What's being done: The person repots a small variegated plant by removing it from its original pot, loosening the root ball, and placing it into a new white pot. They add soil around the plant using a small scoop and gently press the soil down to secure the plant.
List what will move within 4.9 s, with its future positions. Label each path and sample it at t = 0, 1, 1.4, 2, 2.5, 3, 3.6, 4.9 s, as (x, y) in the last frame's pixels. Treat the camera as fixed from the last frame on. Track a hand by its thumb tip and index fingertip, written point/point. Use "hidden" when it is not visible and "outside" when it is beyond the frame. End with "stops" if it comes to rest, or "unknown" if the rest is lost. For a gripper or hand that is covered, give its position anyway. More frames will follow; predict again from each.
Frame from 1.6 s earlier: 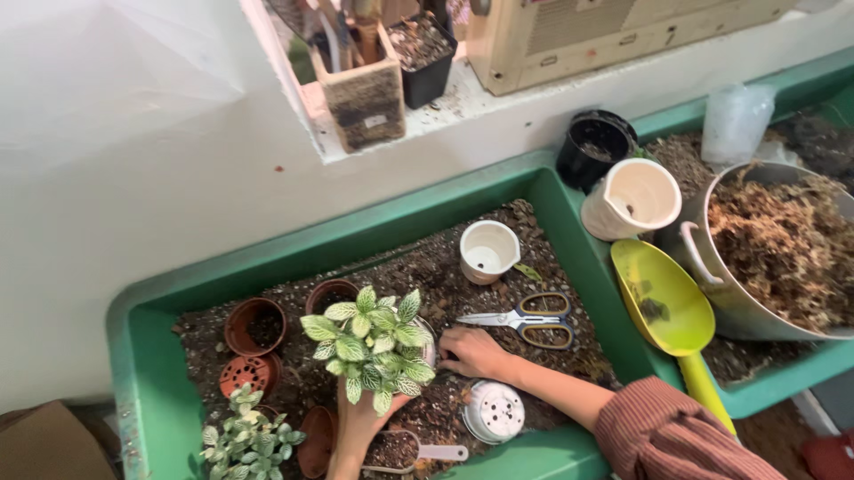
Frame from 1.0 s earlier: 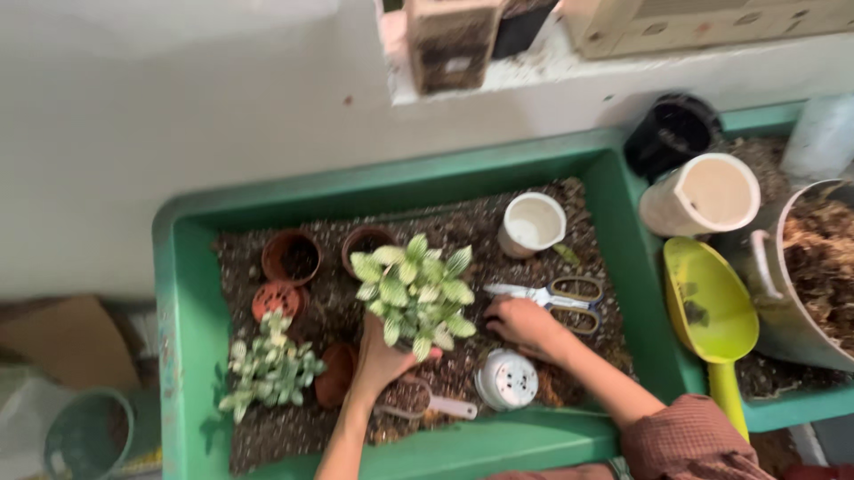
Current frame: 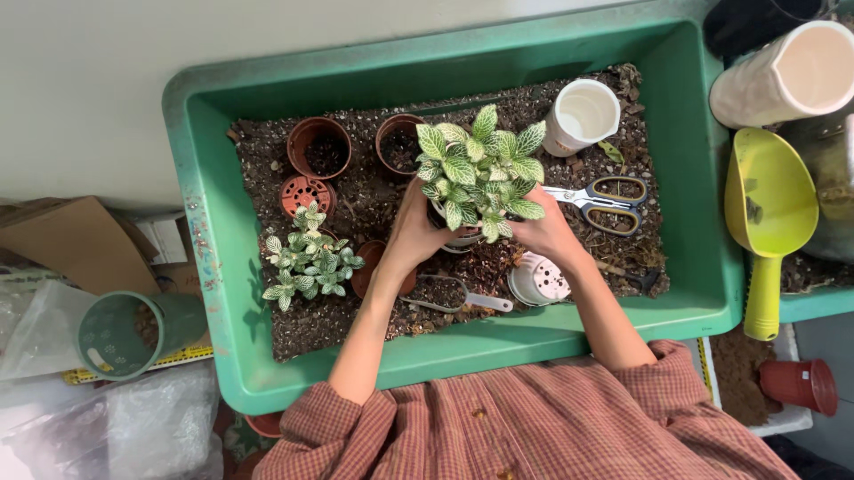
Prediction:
variegated plant in white pot: (476, 180) (470, 183) (470, 184) (467, 183) (460, 173) (467, 160) (472, 163) (452, 168)
wooden-handled mini spade: hidden hidden hidden hidden hidden (526, 234) (581, 177) (631, 158)
left hand: (469, 227)/(441, 165) (467, 232)/(444, 181) (475, 238)/(450, 181) (475, 241)/(449, 176) (488, 238)/(448, 173) (487, 232)/(448, 168) (490, 236)/(446, 165) (488, 239)/(462, 189)
right hand: (495, 218)/(495, 190) (488, 224)/(494, 195) (501, 222)/(504, 198) (535, 224)/(531, 197) (503, 234)/(499, 212) (545, 239)/(535, 229) (593, 197)/(592, 185) (551, 198)/(545, 197)

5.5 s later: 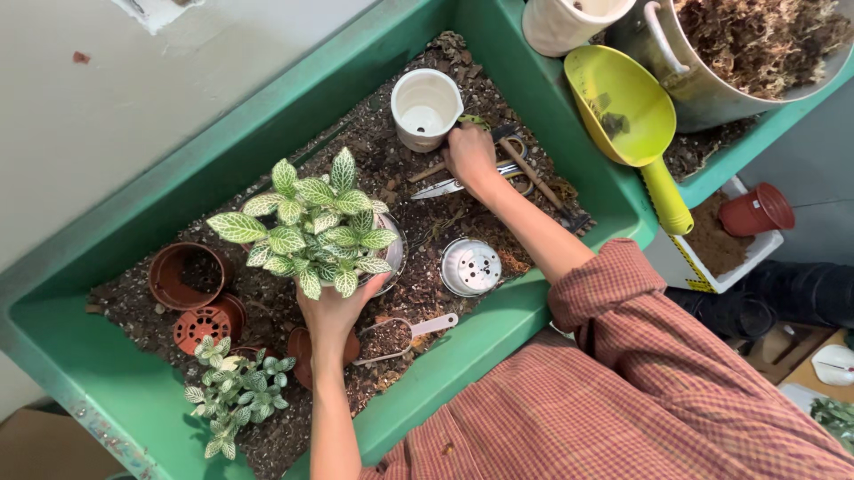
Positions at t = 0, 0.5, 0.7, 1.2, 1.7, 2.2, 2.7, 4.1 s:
variegated plant in white pot: (314, 232) (319, 228) (318, 219) (329, 245) (325, 237) (329, 242) (326, 254) (320, 253)
left hand: (387, 277)/(341, 245) (389, 273)/(330, 237) (387, 271)/(318, 234) (384, 283)/(349, 257) (385, 278)/(333, 246) (380, 283)/(338, 255) (375, 292)/(354, 273) (379, 291)/(358, 279)
right hand: (448, 155)/(455, 147) (422, 242)/(415, 242) (416, 253)/(415, 247) (422, 237)/(412, 243) (409, 269)/(410, 253) (404, 251)/(409, 252) (430, 194)/(426, 190) (411, 243)/(420, 243)

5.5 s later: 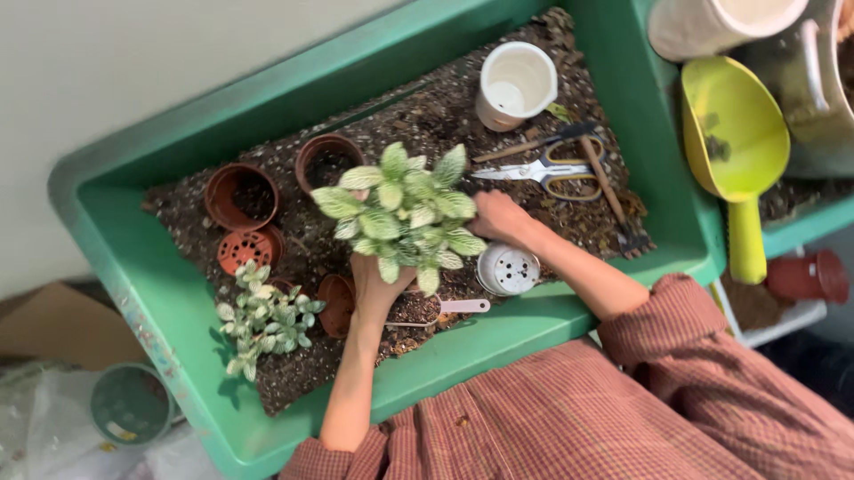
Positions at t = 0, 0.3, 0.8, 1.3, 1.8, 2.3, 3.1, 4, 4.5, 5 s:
left hand: (422, 261)/(392, 230) (434, 271)/(398, 212) (413, 264)/(361, 195) (424, 297)/(416, 287) (426, 299)/(419, 307) (421, 285)/(393, 261) (431, 293)/(423, 283) (417, 264)/(409, 262) (409, 262)/(406, 255) (408, 258)/(406, 251)
right hand: (474, 225)/(484, 215) (475, 229)/(471, 222) (506, 210)/(501, 204) (583, 125)/(577, 117) (535, 132)/(544, 118) (475, 295)/(470, 287) (435, 285)/(434, 282) (440, 283)/(439, 277) (448, 275)/(446, 260) (439, 271)/(440, 257)

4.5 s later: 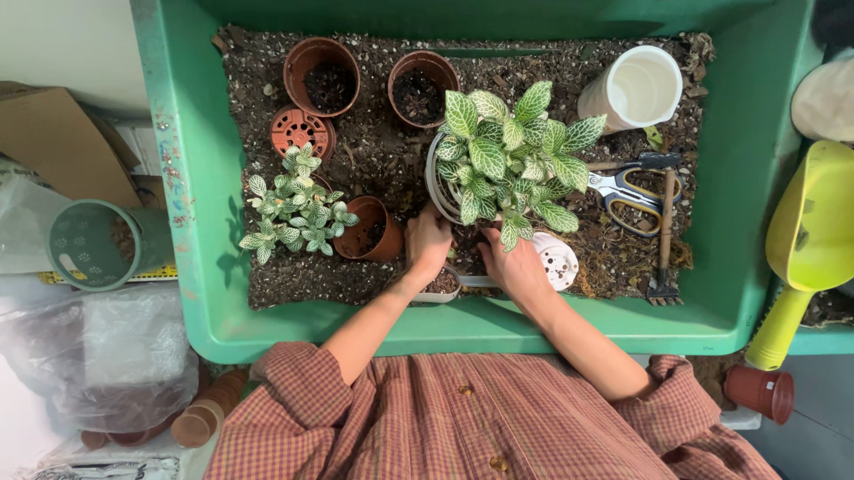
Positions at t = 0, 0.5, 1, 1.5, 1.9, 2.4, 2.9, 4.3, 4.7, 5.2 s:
variegated plant in white pot: (507, 163) (507, 163) (509, 154) (523, 146) (525, 150) (508, 163) (493, 168) (504, 174) (502, 168) (566, 174)
left hand: (445, 218)/(444, 210) (446, 214)/(444, 207) (447, 213)/(438, 203) (443, 219)/(441, 213) (445, 217)/(437, 212) (413, 233)/(414, 198) (420, 253)/(420, 216) (496, 234)/(477, 140) (497, 224)/(467, 130) (595, 263)/(535, 158)
right hand: (483, 246)/(488, 231) (480, 238)/(485, 225) (474, 228)/(488, 205) (464, 219)/(480, 198) (461, 223)/(482, 191) (489, 237)/(513, 205) (509, 261)/(520, 248) (531, 223)/(563, 129) (523, 216)/(550, 152) (563, 215)/(534, 172)

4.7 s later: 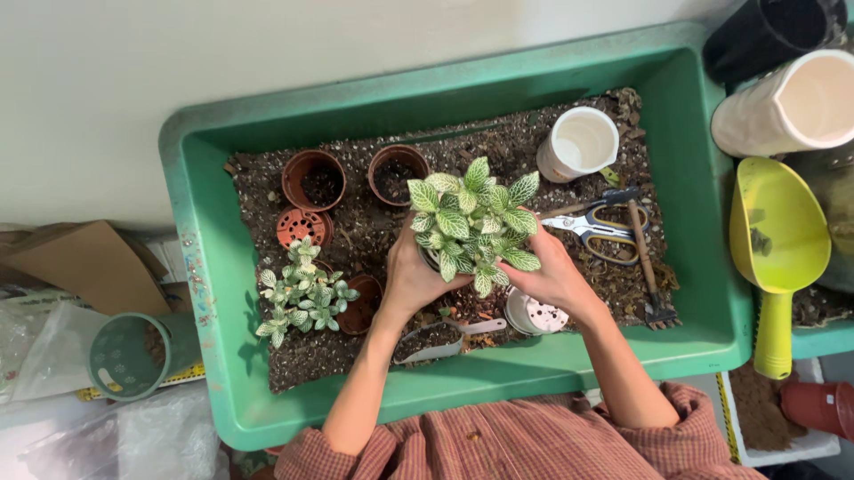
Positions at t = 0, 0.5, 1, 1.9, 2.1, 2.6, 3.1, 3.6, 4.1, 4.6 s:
variegated plant in white pot: (471, 225) (521, 224) (553, 253) (539, 287) (538, 271) (508, 182) (517, 162) (548, 136) (516, 188) (472, 213)
left hand: (474, 274)/(432, 201) (545, 295)/(474, 219) (527, 318)/(467, 221) (508, 304)/(489, 241) (514, 324)/(483, 248) (500, 266)/(469, 178) (541, 241)/(481, 167) (563, 267)/(461, 179) (519, 284)/(477, 162) (476, 269)/(446, 179)
right hand: (496, 263)/(506, 206) (528, 257)/(499, 224) (549, 192)/(501, 189) (512, 214)/(472, 230) (512, 203)/(468, 222) (529, 182)/(474, 207) (564, 222)/(515, 171) (588, 167)/(508, 155) (497, 186)/(465, 191) (513, 240)/(502, 209)

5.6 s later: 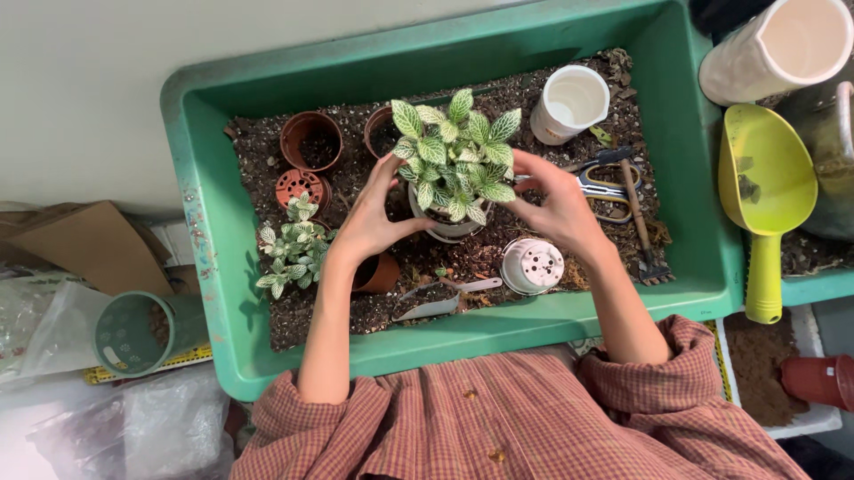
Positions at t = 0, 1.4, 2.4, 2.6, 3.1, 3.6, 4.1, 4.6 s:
left hand: (435, 225)/(401, 149) (453, 205)/(437, 188) (433, 201)/(426, 190) (433, 199)/(421, 188) (411, 209)/(379, 127) (367, 148)/(405, 128) (387, 150)/(425, 143) (372, 153)/(410, 131)
right hand: (501, 199)/(503, 150) (470, 204)/(467, 171) (490, 201)/(480, 183) (486, 207)/(481, 182) (533, 192)/(536, 163) (493, 138)/(477, 120) (505, 103)/(467, 127) (550, 128)/(500, 131)

